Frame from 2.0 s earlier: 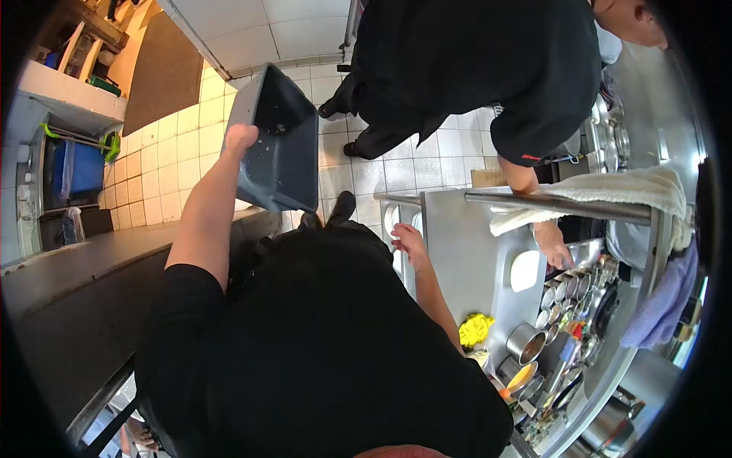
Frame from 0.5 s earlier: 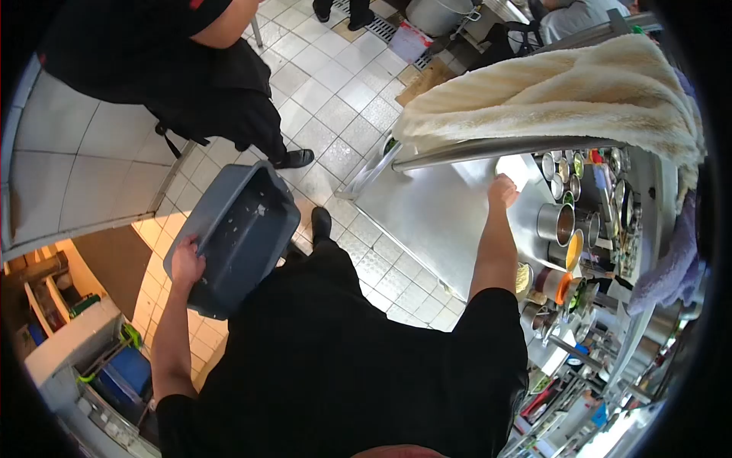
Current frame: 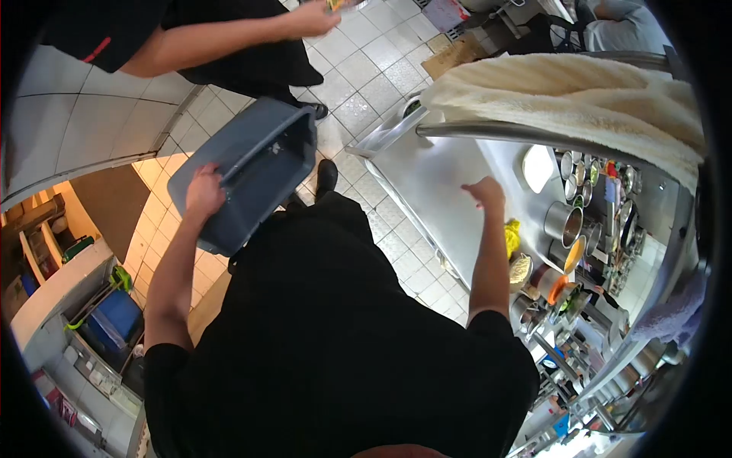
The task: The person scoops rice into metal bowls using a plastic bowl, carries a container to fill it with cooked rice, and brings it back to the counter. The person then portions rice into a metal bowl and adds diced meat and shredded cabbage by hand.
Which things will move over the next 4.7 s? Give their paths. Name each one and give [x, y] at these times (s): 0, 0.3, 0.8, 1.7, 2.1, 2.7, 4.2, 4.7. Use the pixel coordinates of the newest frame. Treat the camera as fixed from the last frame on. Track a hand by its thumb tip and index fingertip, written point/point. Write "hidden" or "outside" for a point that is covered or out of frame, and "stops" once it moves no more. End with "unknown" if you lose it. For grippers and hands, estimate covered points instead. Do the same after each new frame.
empty grey plastic tub: [246, 174] [285, 151] [332, 102] outside hidden hidden hidden hidden
left hand: [219, 190]/[219, 182] [266, 164]/[266, 158] [316, 112]/[315, 106] outside unknown
right hand: [462, 184]/[475, 195] [382, 214]/[396, 220] [372, 195]/[377, 190] [381, 96]/[386, 105] outside unknown

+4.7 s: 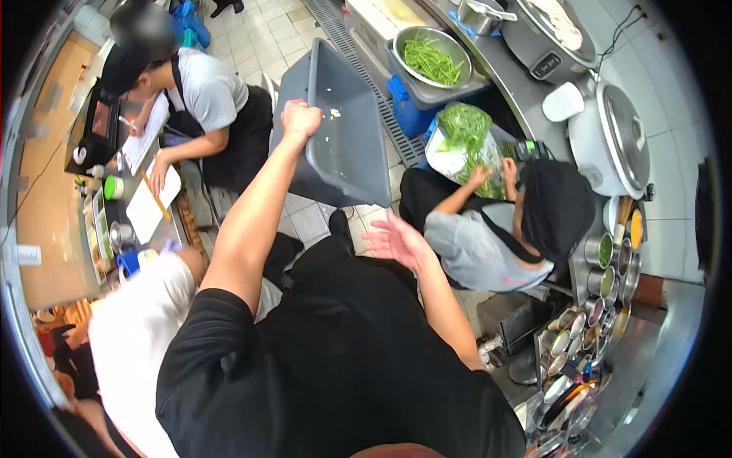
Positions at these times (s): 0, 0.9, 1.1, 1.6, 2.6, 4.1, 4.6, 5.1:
empty grey plastic tub: [332, 128] [363, 80] [366, 81] [376, 123] [353, 103] [344, 86] [351, 109] [351, 128]
grey tub of cooked rice: hidden [436, 98] [436, 98] [436, 98] [432, 50] [428, 84] stops
left hand: [312, 113]/[307, 111] [361, 50]/[354, 54] [376, 41]/[368, 42] [404, 39]/[403, 42] [399, 30]/[397, 35] [399, 52]/[399, 53] stops
right hand: [391, 214]/[375, 226] [375, 88]/[371, 90] [377, 86]/[373, 88] [378, 100]/[373, 113] [351, 88]/[349, 93] [334, 71]/[332, 75] [350, 94]/[348, 99] [340, 106]/[329, 119]

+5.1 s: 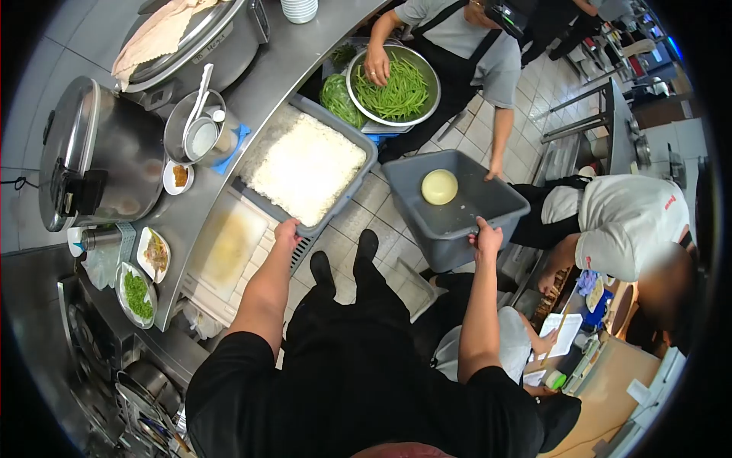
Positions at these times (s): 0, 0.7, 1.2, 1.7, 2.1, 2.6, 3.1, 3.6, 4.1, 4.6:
empty grey plastic tub: [454, 206] [434, 158] [434, 158] [434, 158] [434, 158] [434, 158] [434, 158] [434, 158] [434, 158] hidden
grey tub of cooked rice: [307, 167] [299, 167] [315, 188] [339, 251] [320, 326] [360, 403] [633, 344] [672, 137] [634, 93] [621, 63]
left hand: [297, 220]/[294, 222] [268, 203]/[266, 204] [272, 217]/[270, 213] [287, 275]/[286, 272] [250, 304]/[252, 299] [264, 323]/[276, 308] unknown
right hand: [480, 216]/[487, 222] [325, 129]/[339, 110] [353, 144]/[356, 137] [401, 257]/[398, 249] [383, 361]/[384, 343] outside/[470, 444] unknown

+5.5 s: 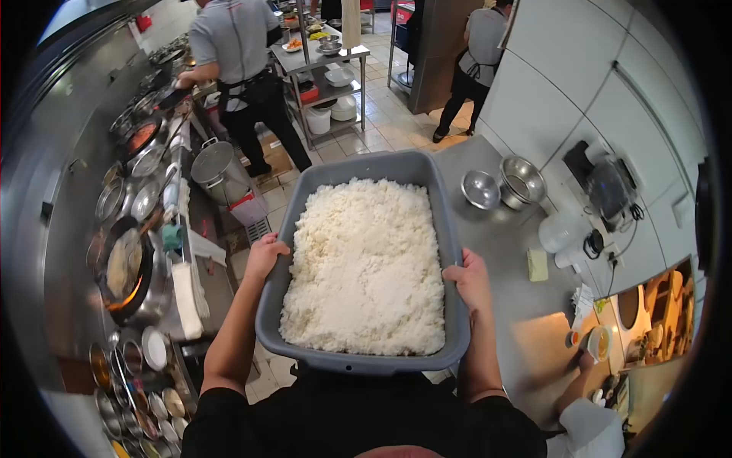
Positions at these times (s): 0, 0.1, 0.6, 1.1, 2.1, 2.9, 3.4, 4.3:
grey tub of cooked rice: [364, 266] [361, 209] [376, 75] [394, 61] [366, 30] [367, 9] [387, 4] outside
left hand: [283, 250]/[285, 250] [290, 208]/[291, 210] [351, 90]/[351, 91] [365, 81]/[368, 81] [345, 48]/[345, 51] [354, 19]/[354, 21] [381, 15]/[382, 17] [385, 1]/[385, 2]
right hand: [446, 274]/[442, 257] [438, 219]/[433, 205] [430, 109]/[430, 104] [431, 72]/[431, 73] [386, 29]/[385, 29] [383, 11]/[383, 12] [401, 8]/[402, 8] outside

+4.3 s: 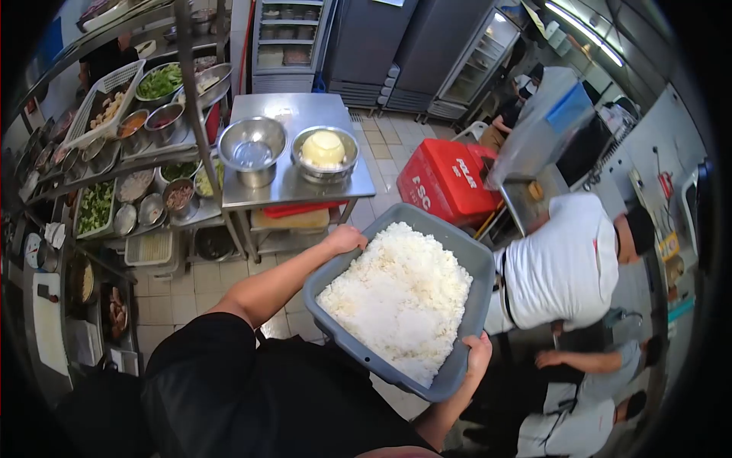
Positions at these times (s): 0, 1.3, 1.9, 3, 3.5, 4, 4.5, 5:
grey tub of cooked rice: [398, 300] [313, 107] [305, 88] [296, 84] stops
metal bowl with rice: [325, 153] [325, 153] [320, 159] [308, 107] [332, 89] [347, 97] [327, 100] [294, 98]
yellow plastic scoop bowl: [324, 147] [324, 147] [317, 163] [324, 69] [267, 72] [274, 94] [260, 95] [282, 58]
left hand: [362, 247]/[361, 247] [302, 101]/[298, 110] [312, 131]/[305, 139] [323, 63]/[321, 50] [266, 65]/[263, 62] [268, 83]/[268, 84] [258, 82]/[260, 84] [279, 46]/[280, 36]
right hand: [466, 339]/[468, 328] [344, 76]/[341, 79] [341, 56]/[339, 53] [349, 77]/[335, 77] [347, 82]/[347, 77] [354, 88]/[355, 83] [343, 83]/[346, 78] [314, 81]/[315, 78]

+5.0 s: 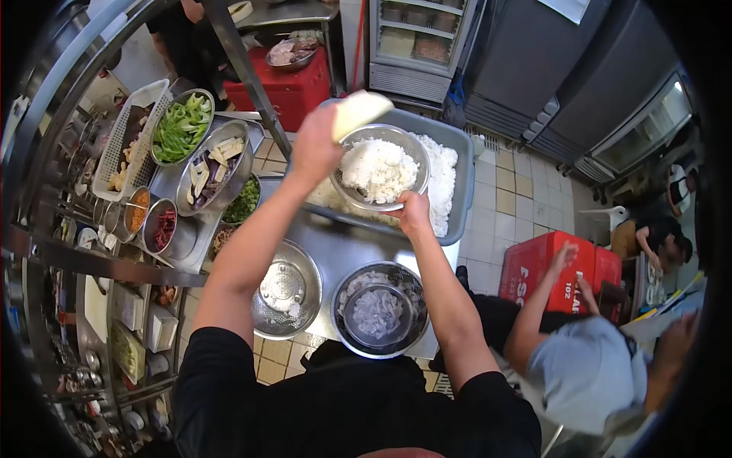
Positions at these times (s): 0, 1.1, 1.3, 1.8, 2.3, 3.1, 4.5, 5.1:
metal bowl with rice: [380, 167] [408, 244] [364, 325] [182, 394] [85, 337] [50, 246] [55, 240] [58, 245]
yellow plastic scoop bowl: [360, 113] [344, 125] [344, 125] [344, 125] hidden hidden hidden hidden
left hand: [334, 130]/[336, 107] [351, 184]/[344, 178] [311, 287]/[317, 282] [176, 380]/[177, 374] [102, 342]/[102, 338] [57, 253]/[58, 252] [59, 252]/[62, 252] [58, 257]/[64, 257]
right hand: [400, 198]/[410, 175] [435, 289]/[438, 263] [413, 362]/[418, 324] [225, 396]/[218, 370] [223, 337]/[231, 334] [197, 287]/[196, 283] [196, 366]/[199, 367] [221, 380]/[231, 378]

